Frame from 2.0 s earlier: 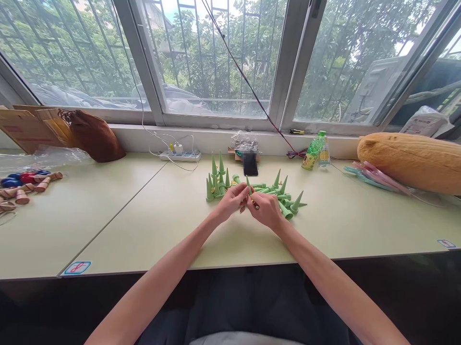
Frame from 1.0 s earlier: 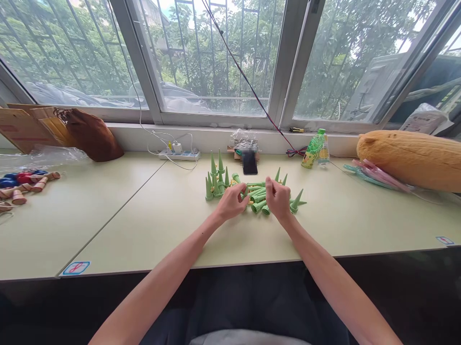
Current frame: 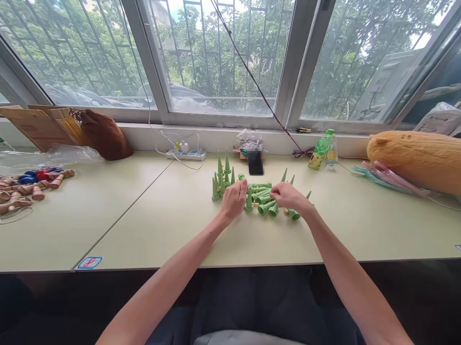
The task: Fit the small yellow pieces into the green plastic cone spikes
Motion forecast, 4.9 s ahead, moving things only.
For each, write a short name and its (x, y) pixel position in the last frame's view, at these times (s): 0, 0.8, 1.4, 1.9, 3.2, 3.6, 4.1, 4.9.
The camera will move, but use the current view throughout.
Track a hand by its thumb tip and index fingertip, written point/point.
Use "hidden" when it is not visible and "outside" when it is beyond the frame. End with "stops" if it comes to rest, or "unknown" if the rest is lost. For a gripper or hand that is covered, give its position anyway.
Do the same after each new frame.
small yellow piece: (286, 211) hidden hidden hidden (265, 184) (259, 189) (259, 191) (266, 187)
left hand: (246, 181)/(247, 194) (247, 181)/(248, 195) (248, 181)/(247, 196) (248, 182)/(246, 197) (259, 192)/(254, 185) (260, 193)/(258, 193) (259, 192)/(258, 195) (260, 192)/(253, 196)
right hand: (274, 195)/(279, 201) (287, 210)/(287, 210) (291, 212)/(287, 208) (294, 212)/(287, 210) (264, 179)/(265, 184) (263, 185)/(261, 190) (261, 187)/(261, 191) (266, 180)/(268, 186)

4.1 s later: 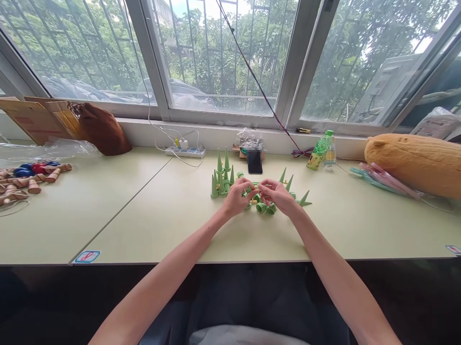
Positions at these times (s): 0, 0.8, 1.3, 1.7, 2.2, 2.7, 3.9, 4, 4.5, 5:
green plastic cone spike: (249, 198) (248, 198) (251, 201) (251, 200) (245, 188) stops
left hand: (258, 190)/(256, 193) (258, 190)/(251, 194) (257, 193)/(249, 199) (257, 192)/(247, 198) (250, 181)/(241, 191) stops

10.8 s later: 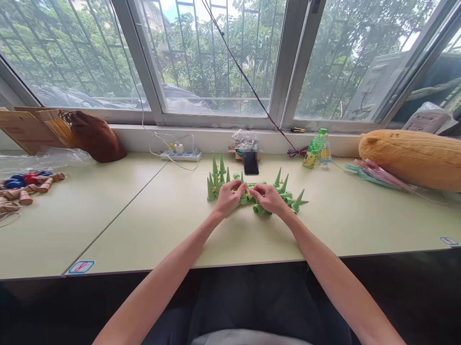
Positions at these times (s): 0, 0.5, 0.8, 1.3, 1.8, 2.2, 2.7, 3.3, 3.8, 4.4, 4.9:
green plastic cone spike: (243, 187) (247, 188) (249, 189) (257, 184) (287, 153) (283, 158) (280, 168) stops
green plastic cone spike: hidden hidden hidden hidden (256, 184) (256, 184) (256, 184) (256, 184) (256, 184) (256, 184) (245, 186)
left hand: (248, 184)/(245, 193) (251, 188)/(250, 190) (251, 190)/(253, 189) (238, 182)/(243, 179) (244, 185)/(247, 189) (244, 186)/(248, 191) (245, 187)/(248, 194) (245, 187)/(249, 193) (246, 187)/(249, 194) (244, 187)/(245, 188) (240, 189)/(242, 188)
right hand: (250, 190)/(255, 198) (246, 195)/(249, 195) (247, 194)/(253, 199) (252, 187)/(259, 194) (282, 154)/(284, 158) (282, 158)/(283, 161) (279, 169)/(281, 172) (277, 168)/(280, 171) (278, 165)/(281, 161) (254, 187)/(252, 185) (248, 184)/(248, 188)

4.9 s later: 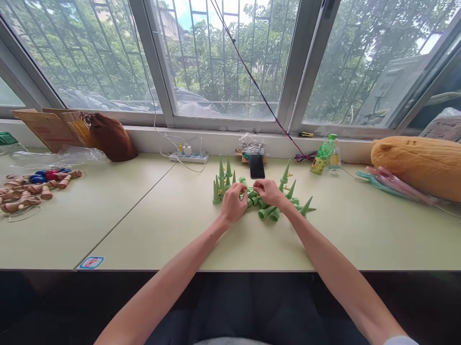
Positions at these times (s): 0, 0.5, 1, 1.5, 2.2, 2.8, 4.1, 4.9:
green plastic cone spike: (251, 190) (249, 191) (247, 185) (249, 185) (252, 186) (250, 186) (247, 182) (247, 182)
small yellow piece: hidden hidden hidden hidden (255, 194) (256, 189) (251, 185) (251, 185)
right hand: (255, 187)/(254, 192) (262, 178)/(260, 181) (263, 181)/(262, 186) (258, 193)/(259, 199) (259, 194)/(259, 199) (258, 189)/(258, 194) (254, 184)/(254, 187) (254, 184)/(254, 187)

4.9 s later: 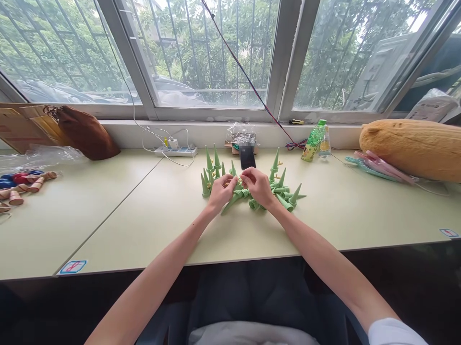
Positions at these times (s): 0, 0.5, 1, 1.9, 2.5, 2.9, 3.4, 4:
right hand: (242, 176)/(242, 178) (242, 176)/(242, 179) (242, 175)/(242, 178) (243, 175)/(244, 177) (241, 174)/(245, 179) (242, 173)/(246, 182) (242, 175)/(248, 186) (247, 170)/(251, 182)

